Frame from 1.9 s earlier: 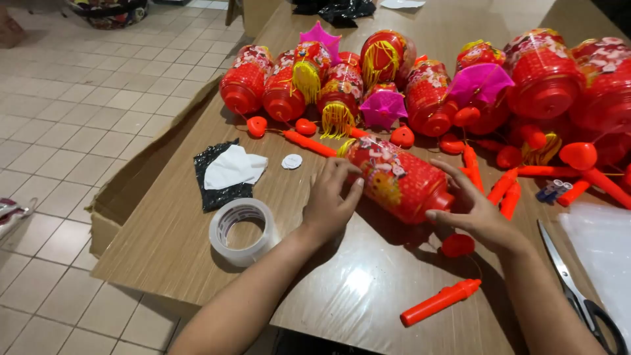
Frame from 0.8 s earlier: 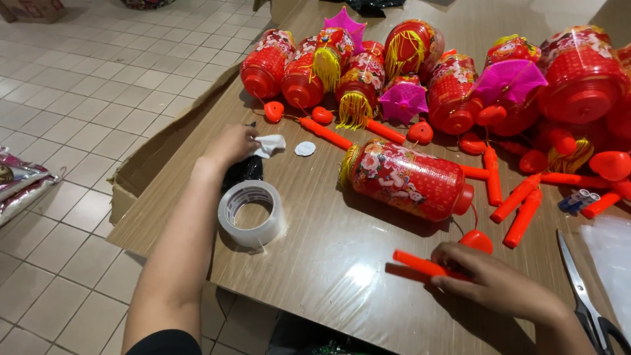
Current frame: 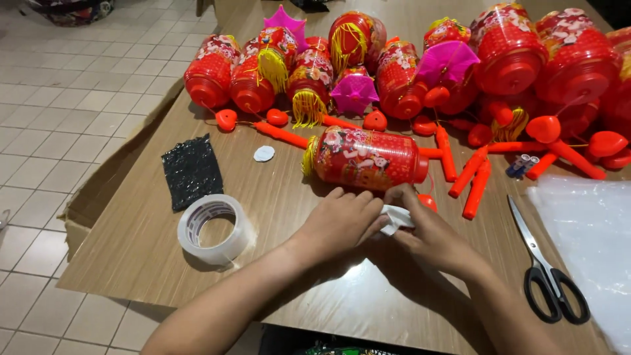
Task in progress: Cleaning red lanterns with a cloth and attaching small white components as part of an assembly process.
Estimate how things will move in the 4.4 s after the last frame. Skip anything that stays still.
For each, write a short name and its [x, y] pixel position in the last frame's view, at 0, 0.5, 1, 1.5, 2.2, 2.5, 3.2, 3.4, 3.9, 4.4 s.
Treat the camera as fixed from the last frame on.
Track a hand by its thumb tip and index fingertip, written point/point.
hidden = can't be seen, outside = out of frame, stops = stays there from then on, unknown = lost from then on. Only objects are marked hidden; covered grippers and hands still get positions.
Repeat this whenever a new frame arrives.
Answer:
red lantern handle stick: [382, 222] [365, 214] [383, 223] [411, 200] [387, 208] [389, 205] [403, 183] [413, 188] [382, 233] [388, 243]
white cleaning cloth: [395, 219] [353, 170] [385, 193] [389, 179] [352, 203] [354, 211] [367, 203] [385, 205] [376, 208] [373, 206]
left hand: [388, 218]/[373, 213] [344, 178]/[331, 170] [381, 205]/[386, 195] [382, 212]/[388, 183] [361, 183]/[360, 190] [358, 184]/[363, 202] [382, 203]/[372, 199] [394, 220]/[383, 199] [368, 186]/[383, 181] [379, 198]/[389, 194]
right hand: [394, 233]/[387, 203] [384, 234]/[377, 207] [386, 236]/[377, 213] [404, 213]/[402, 194] [394, 216]/[378, 199] [393, 218]/[388, 201] [405, 202]/[401, 203] [412, 199]/[402, 185] [382, 231]/[366, 203] [381, 229]/[375, 249]

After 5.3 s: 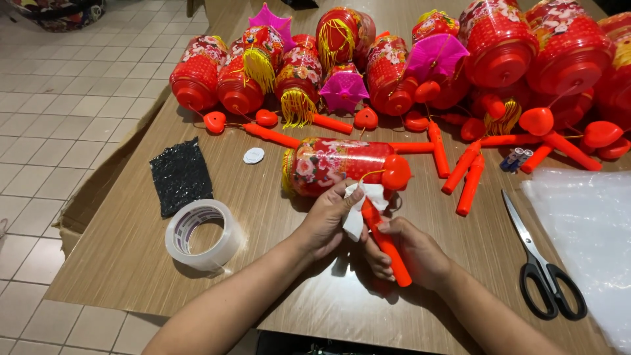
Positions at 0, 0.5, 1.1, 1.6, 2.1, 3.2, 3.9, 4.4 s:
red lantern handle stick: [386, 243] [379, 225] [392, 206] [377, 236] [378, 229] [380, 236] [366, 228] [363, 220]
white cleaning cloth: [360, 207] [359, 201] [363, 205] [364, 213] [362, 213] [369, 208] [368, 208] [366, 225]
left hand: [365, 188]/[370, 189] [358, 183]/[361, 183] [370, 209]/[376, 200] [363, 196]/[376, 191] [372, 202]/[369, 189] [375, 201]/[376, 187] [369, 195]/[376, 197] [376, 225]/[380, 202]
right hand: [379, 227]/[361, 238] [366, 225]/[359, 218] [384, 214]/[377, 209] [374, 219]/[364, 242] [364, 230]/[361, 200] [374, 217]/[359, 223] [370, 226]/[347, 225] [379, 244]/[376, 204]

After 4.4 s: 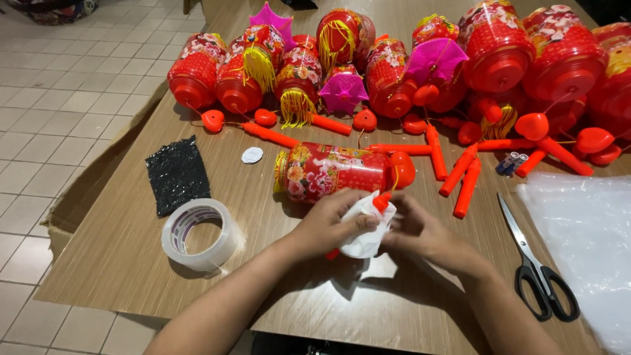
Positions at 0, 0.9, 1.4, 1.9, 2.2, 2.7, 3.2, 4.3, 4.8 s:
red lantern handle stick: [363, 222] [390, 195] [386, 185] [384, 180] [392, 186] [385, 193] [385, 196] [394, 209] [402, 209]
white cleaning cloth: [366, 227] [362, 217] [351, 197] [345, 192] [352, 207] [340, 191] [350, 200] [368, 233] [380, 223]
left hand: [377, 227]/[380, 204] [370, 213]/[360, 196] [349, 187]/[347, 186] [344, 182]/[341, 173] [354, 192]/[355, 181] [326, 169]/[337, 182] [336, 186]/[347, 195] [390, 230]/[382, 229] [387, 231]/[391, 205]
right hand: [379, 246]/[375, 206] [410, 191]/[404, 185] [411, 194]/[406, 174] [414, 192]/[410, 173] [421, 183]/[404, 179] [405, 199]/[396, 187] [415, 185]/[395, 189] [387, 201]/[386, 207] [393, 195]/[399, 208]

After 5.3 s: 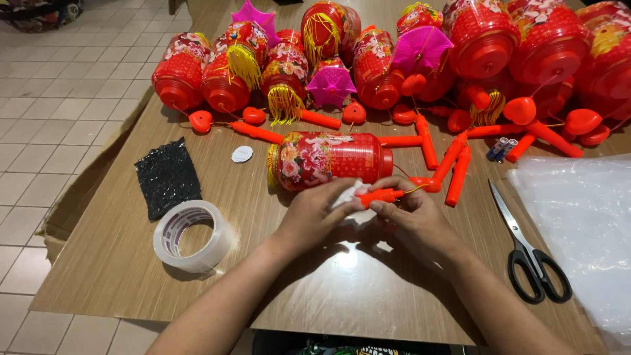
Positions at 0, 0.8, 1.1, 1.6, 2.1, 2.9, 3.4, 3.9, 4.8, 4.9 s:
red lantern handle stick: [375, 198] [372, 234] [379, 237] [371, 208] [370, 209] [372, 219] [364, 214] [364, 212] [370, 217] [375, 213]
left hand: [359, 207]/[358, 183] [329, 179]/[345, 174] [356, 191]/[367, 182] [356, 183]/[354, 186] [357, 185]/[357, 177] [354, 184]/[360, 179] [345, 176]/[351, 169] [343, 175]/[347, 170] [362, 193]/[364, 191] [356, 191]/[359, 193]
right hand: [369, 205]/[369, 188] [369, 216]/[354, 209] [369, 210]/[355, 219] [357, 211]/[357, 195] [357, 213]/[358, 191] [374, 204]/[353, 204] [371, 201]/[348, 212] [367, 200]/[353, 219] [358, 223]/[347, 222] [358, 220]/[356, 220]

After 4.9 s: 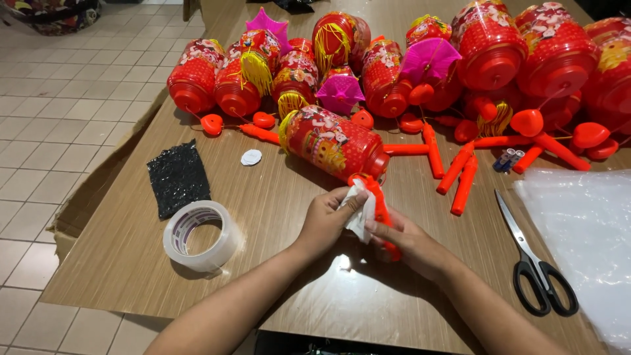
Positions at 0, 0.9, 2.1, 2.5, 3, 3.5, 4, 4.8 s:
red floral lantern: [334, 145] [378, 183] [368, 188] [368, 188] [368, 188] [368, 188] [402, 173] [375, 142]
red lantern handle stick: [383, 219] [494, 172] [478, 171] [479, 170] [483, 169] [467, 174] [548, 173] [461, 176]
white cleaning cloth: [359, 211] [357, 242] [357, 242] [357, 242] [357, 242] [357, 242] [371, 225] [363, 184]
left hand: [364, 196]/[367, 198] [281, 129]/[273, 119] [250, 157]/[251, 146] [246, 152]/[248, 152] [299, 162]/[306, 155] [359, 181]/[365, 174] [365, 242]/[373, 231] [362, 190]/[368, 175]
right hand: [365, 225]/[363, 225] [489, 153]/[487, 155] [474, 159]/[465, 169] [473, 158]/[465, 173] [476, 159]/[466, 170] [466, 159]/[454, 162] [553, 153]/[575, 145] [432, 183]/[451, 172]

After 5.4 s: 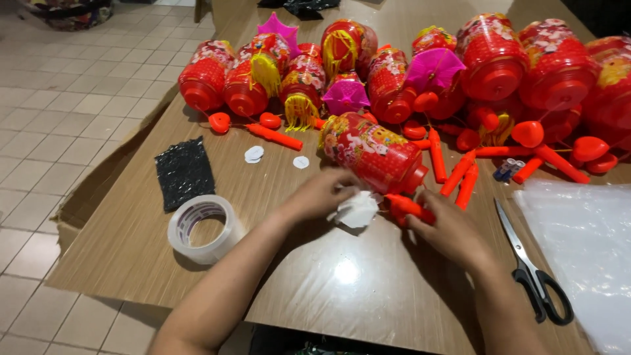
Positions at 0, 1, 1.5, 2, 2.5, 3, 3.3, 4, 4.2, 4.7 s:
red lantern handle stick: [412, 209] [424, 240] [432, 264] stops
white cleaning cloth: [357, 210] [344, 208] stops
small stack of white discs: [254, 154] [247, 145] [240, 150] [283, 142] [311, 167] [332, 177] [325, 171] stops
small white disc: [301, 162] hidden hidden [297, 182] [346, 172] [354, 174] [357, 173] stops
left hand: [354, 196]/[359, 189] [240, 135]/[236, 135] [231, 142]/[229, 139] [279, 140]/[276, 135] [305, 163]/[305, 155] [333, 176]/[331, 171] [321, 169]/[322, 164] [328, 171]/[327, 168] [331, 174]/[329, 169] [326, 170]/[324, 167]
right hand: [407, 225]/[416, 213] [275, 173]/[273, 161] [249, 167]/[251, 150] [292, 193]/[295, 179] [333, 177]/[335, 166] [341, 175]/[347, 166] [344, 171]/[346, 162] stops

